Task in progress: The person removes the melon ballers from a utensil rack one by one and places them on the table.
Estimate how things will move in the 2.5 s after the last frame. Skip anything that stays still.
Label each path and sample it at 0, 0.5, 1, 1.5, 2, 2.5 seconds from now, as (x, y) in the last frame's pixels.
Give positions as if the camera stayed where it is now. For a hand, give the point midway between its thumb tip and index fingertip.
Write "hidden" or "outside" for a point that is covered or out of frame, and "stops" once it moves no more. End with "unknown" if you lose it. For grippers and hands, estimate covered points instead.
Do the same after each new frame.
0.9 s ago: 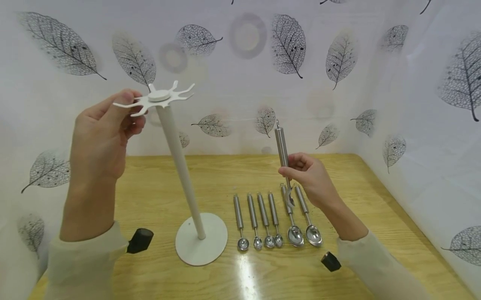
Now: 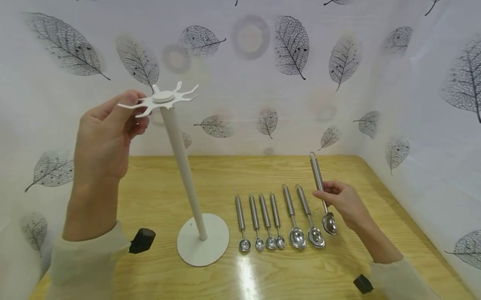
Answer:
large stainless steel melon baller: (322, 193) (326, 205) (326, 211) (325, 213) stops
right hand: (315, 190) (320, 202) (320, 207) (320, 209) (319, 212) (319, 213)

